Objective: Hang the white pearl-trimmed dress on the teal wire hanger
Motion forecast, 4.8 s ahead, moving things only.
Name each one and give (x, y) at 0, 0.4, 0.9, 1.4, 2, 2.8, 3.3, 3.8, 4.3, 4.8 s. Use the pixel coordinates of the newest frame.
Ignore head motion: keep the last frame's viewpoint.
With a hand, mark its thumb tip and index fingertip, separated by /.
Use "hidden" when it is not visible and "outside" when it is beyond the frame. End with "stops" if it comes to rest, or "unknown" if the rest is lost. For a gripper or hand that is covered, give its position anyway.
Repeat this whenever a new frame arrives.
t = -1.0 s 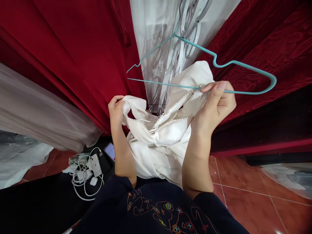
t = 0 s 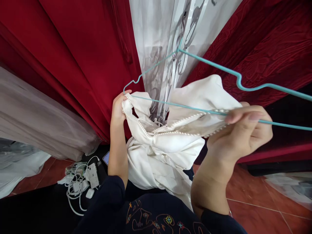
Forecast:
white pearl-trimmed dress: (161, 142) (159, 140) (161, 140) (164, 141) (165, 134) (160, 135) (159, 137) (161, 140) (164, 139) (165, 143)
teal wire hanger: (202, 88) (185, 84) (184, 84) (181, 80) (173, 79) (173, 81) (173, 82) (174, 83) (170, 82) (172, 82)
right hand: (258, 108)/(223, 122) (246, 95)/(224, 111) (237, 92)/(215, 109) (220, 96)/(214, 100) (268, 74)/(277, 59) (169, 108)/(164, 100) (170, 112)/(166, 104) (169, 114)/(166, 105) (200, 92)/(207, 77) (222, 105)/(226, 106)

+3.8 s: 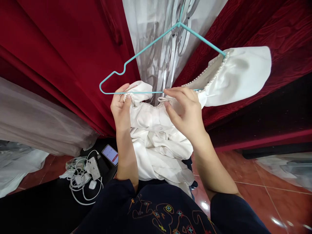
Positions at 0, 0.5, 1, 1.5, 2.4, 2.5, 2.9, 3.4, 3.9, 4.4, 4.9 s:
white pearl-trimmed dress: (158, 133) (162, 132) (163, 135) (161, 139) (157, 136) (157, 136) (159, 135) (163, 134) (165, 133) (164, 130) (160, 133)
teal wire hanger: (173, 65) (167, 64) (170, 64) (186, 65) (191, 65) (192, 65) (189, 65) (186, 62) (172, 64) stops
left hand: (131, 95)/(128, 87) (122, 91)/(124, 92) (125, 93)/(125, 93) (129, 101)/(129, 98) (108, 83)/(109, 75) (114, 74)/(115, 64) (136, 62)/(127, 45) (143, 87)/(151, 84) (133, 86)/(136, 90) (135, 85)/(136, 92) (135, 86)/(138, 93)
right hand: (167, 103)/(163, 93) (203, 76)/(213, 55) (226, 90)/(230, 92) (221, 85)/(197, 95) (215, 84)/(193, 95) (211, 85)/(192, 96) (215, 83)/(192, 93) (212, 80)/(192, 90) (231, 90)/(247, 80) (248, 49)/(245, 44) (168, 108)/(167, 92)

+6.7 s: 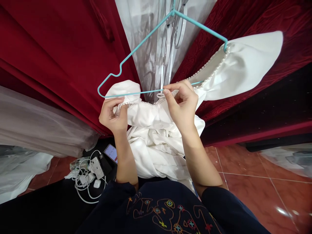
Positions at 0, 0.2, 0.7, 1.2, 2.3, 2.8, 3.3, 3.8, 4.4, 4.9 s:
white pearl-trimmed dress: (157, 131) (158, 131) (162, 132) (164, 128) (162, 138) (159, 136) (160, 136) (164, 137) (165, 135) (164, 129)
teal wire hanger: (172, 60) (171, 60) (171, 57) (169, 56) (182, 57) (183, 56) (180, 57) (181, 56) (169, 57) (164, 58)
left hand: (125, 102)/(123, 100) (138, 99)/(140, 96) (139, 96)/(146, 90) (138, 95)/(145, 89) (122, 106)/(121, 101) (98, 89)/(100, 85) (107, 76)/(109, 72) (151, 89)/(154, 98) (142, 87)/(141, 91) (139, 88)/(139, 91)
right hand: (165, 89)/(164, 90) (165, 90)/(164, 90) (197, 80)/(198, 74) (258, 50)/(258, 42) (186, 86)/(181, 85) (184, 87)/(181, 86) (183, 86)/(180, 86) (182, 86)/(180, 86) (201, 89)/(220, 71) (249, 75)/(282, 63)

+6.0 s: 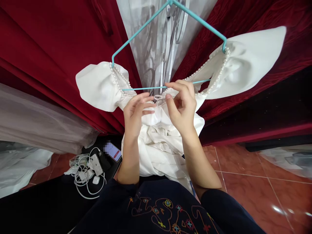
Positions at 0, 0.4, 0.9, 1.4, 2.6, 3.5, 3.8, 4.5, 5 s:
white pearl-trimmed dress: (160, 130) (156, 129) (155, 124) (154, 128) (159, 128) (155, 134) (155, 132) (155, 132) (158, 132)
teal wire hanger: (170, 53) (170, 52) (172, 52) (167, 52) (156, 54) (187, 52) (185, 52) (185, 52) (180, 50)
left hand: (144, 96)/(148, 96) (122, 81)/(112, 70) (83, 74)/(86, 73) (127, 92)/(125, 86) (117, 87)/(119, 88) (97, 101)/(95, 95) (92, 74)/(93, 63) (109, 57)/(108, 51) (136, 80)/(145, 88)
right hand: (169, 96)/(167, 86) (170, 92)/(166, 85) (171, 86)/(169, 85) (168, 87)/(166, 86) (231, 80)/(242, 76) (197, 85)/(194, 89) (190, 88)/(190, 92) (188, 88)/(187, 92) (187, 83)/(188, 90)

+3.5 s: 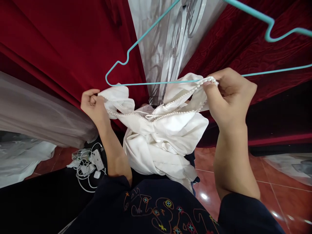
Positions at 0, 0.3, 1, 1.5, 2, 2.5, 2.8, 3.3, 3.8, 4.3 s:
white pearl-trimmed dress: (160, 133) (160, 131) (159, 131) (163, 131) (168, 131) (167, 124) (167, 124) (164, 127) stops
teal wire hanger: (200, 47) (198, 47) (198, 47) (192, 44) (183, 44) (176, 45) (174, 46) (174, 47) (182, 47) (182, 47)
left hand: (101, 96)/(100, 91) (98, 69)/(99, 56) (116, 51)/(115, 44) (144, 75)/(151, 85) (139, 75)/(140, 85) (133, 75)/(136, 86) (131, 75)/(136, 87) (133, 76)/(137, 88) (136, 79)/(143, 87) (133, 82)/(121, 76)
right hand: (208, 84)/(204, 88) (200, 87)/(199, 91) (198, 86)/(196, 91) (198, 81)/(197, 88) (227, 94)/(252, 79) (271, 76)/(296, 68) (286, 58)/(297, 48) (220, 59)/(238, 32) (174, 95)/(171, 83) (174, 94)/(172, 82)

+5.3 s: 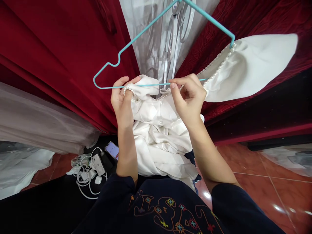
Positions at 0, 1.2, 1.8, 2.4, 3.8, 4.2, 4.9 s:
white pearl-trimmed dress: (158, 127) (164, 132) (162, 135) (160, 135) (167, 125) (167, 126) (165, 128)
teal wire hanger: (173, 51) (167, 51) (193, 47) (189, 49) (168, 52) stops
left hand: (132, 85)/(129, 82) (124, 88)/(122, 86) (122, 98)/(122, 96) (109, 60)/(106, 63) (129, 78)/(134, 88) stops
right hand: (173, 86)/(169, 84) (225, 90)/(223, 84) (199, 82)/(196, 80) (199, 86)/(197, 85) (267, 54)/(282, 49) unknown

